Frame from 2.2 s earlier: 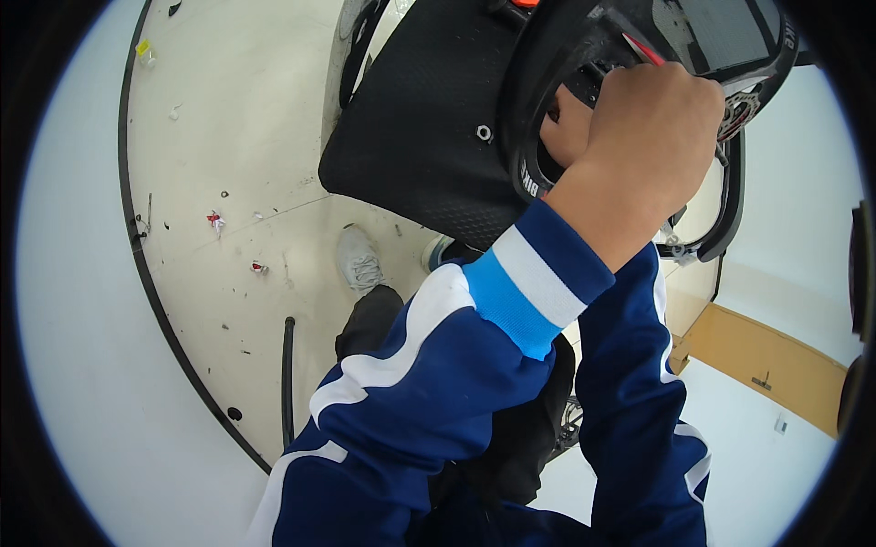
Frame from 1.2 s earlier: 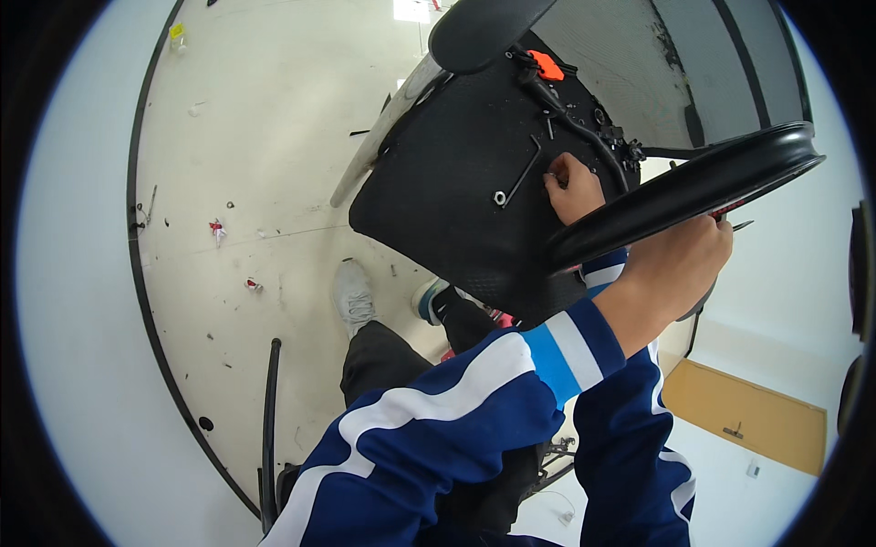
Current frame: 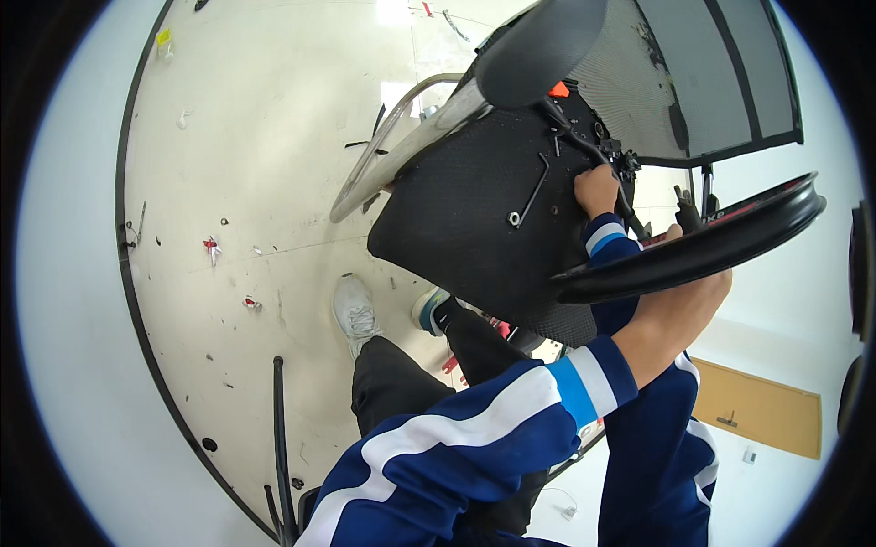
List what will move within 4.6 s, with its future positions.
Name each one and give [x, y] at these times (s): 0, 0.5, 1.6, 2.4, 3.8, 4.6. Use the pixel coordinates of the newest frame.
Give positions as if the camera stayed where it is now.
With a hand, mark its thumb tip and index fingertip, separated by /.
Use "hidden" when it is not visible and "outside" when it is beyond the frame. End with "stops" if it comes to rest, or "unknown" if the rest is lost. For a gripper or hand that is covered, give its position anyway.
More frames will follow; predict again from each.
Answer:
black bike wheel with brake disc: [691, 242] [640, 166] [519, 184] [523, 192] [547, 195] [547, 195]
black hex key: [537, 186] hidden hidden hidden [602, 226] [597, 232]
left hand: [696, 258]/[699, 254] [649, 210]/[646, 200] [535, 149]/[524, 151] [534, 159]/[513, 163] [567, 221]/[579, 207] [569, 219]/[573, 211]
right hand: [578, 169]/[595, 168] [522, 228]/[525, 221] [582, 296]/[579, 296] [495, 268]/[512, 241] [603, 231]/[592, 229] [591, 238]/[585, 234]

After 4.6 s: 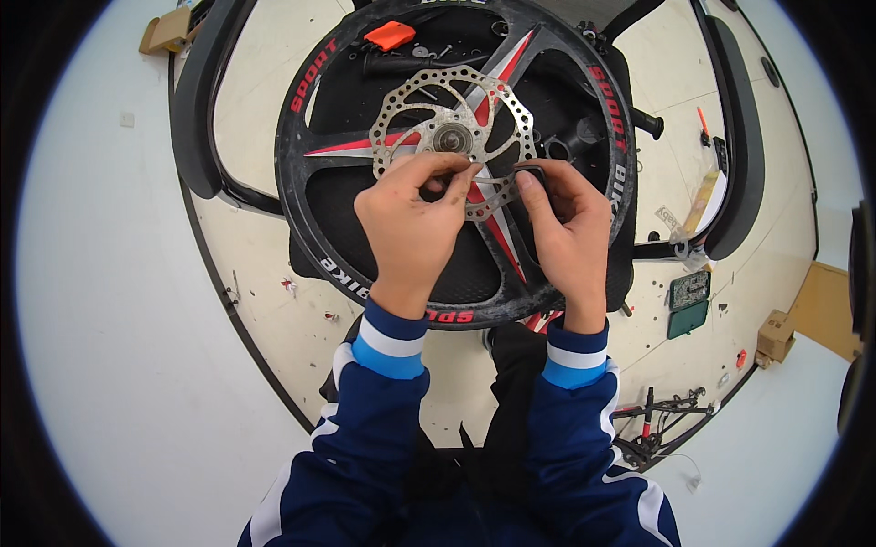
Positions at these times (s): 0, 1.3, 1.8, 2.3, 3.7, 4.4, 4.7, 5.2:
black hex key: [527, 167] [479, 190] hidden hidden [491, 182] [474, 178] [478, 190] [478, 189]
left hand: [468, 171]/[461, 161] [369, 146]/[380, 147] [412, 145]/[424, 160] [414, 141]/[430, 149] [409, 140]/[420, 139] [412, 152]/[428, 168] [413, 153]/[433, 168] [415, 150]/[434, 160]
right hand: [521, 179]/[522, 175] [473, 168]/[477, 157] [515, 173]/[484, 158] [501, 154]/[488, 141] [497, 178]/[506, 170] [475, 173]/[479, 166] stops

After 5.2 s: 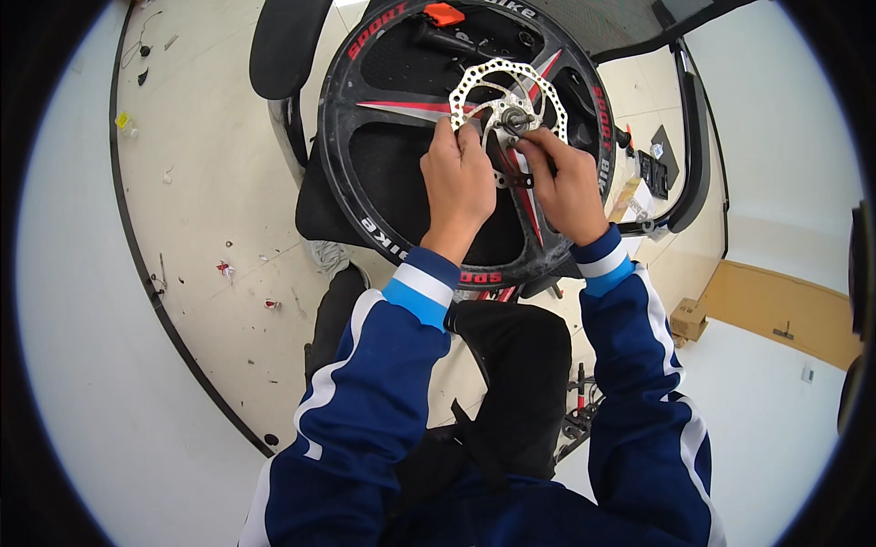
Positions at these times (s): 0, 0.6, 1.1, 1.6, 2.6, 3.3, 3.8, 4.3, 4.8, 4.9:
black hex key: [517, 161] [525, 152] [530, 142] [523, 129] hidden [577, 140] [570, 138] [568, 127] [573, 130] [575, 149]
small silver bolt: hidden hidden hidden hidden hidden [438, 98] [485, 106] [497, 125] [523, 137] [523, 136]
left hand: [468, 117]/[471, 131] [471, 109]/[469, 121] [468, 107]/[469, 122] [464, 106]/[463, 122] [461, 104]/[452, 113] [457, 94]/[438, 79] [482, 116]/[480, 101] [496, 134]/[497, 117] [515, 141]/[519, 131] [515, 140]/[519, 130]
right hand: [525, 146]/[523, 140] [524, 141]/[519, 145] [524, 135]/[517, 142] [525, 122]/[521, 115] [533, 125]/[540, 135] [584, 146]/[562, 167] [583, 133]/[562, 153] [563, 131]/[549, 149] [569, 136]/[552, 144] [579, 132]/[557, 134]

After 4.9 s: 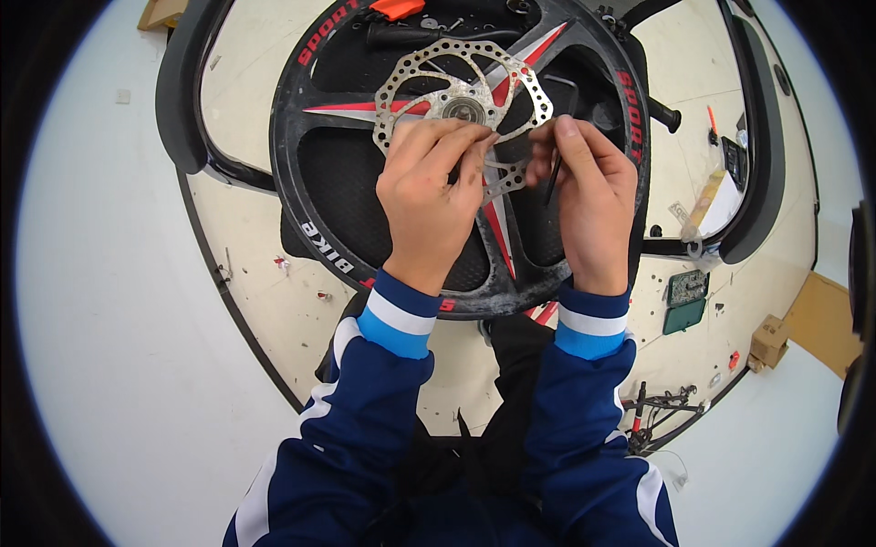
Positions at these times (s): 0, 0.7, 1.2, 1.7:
black hex key: [563, 145] [603, 161] [566, 118] [537, 120]
right hand: [564, 120]/[537, 127] [627, 129]/[610, 140] [579, 102]/[550, 108] [521, 121]/[519, 119]

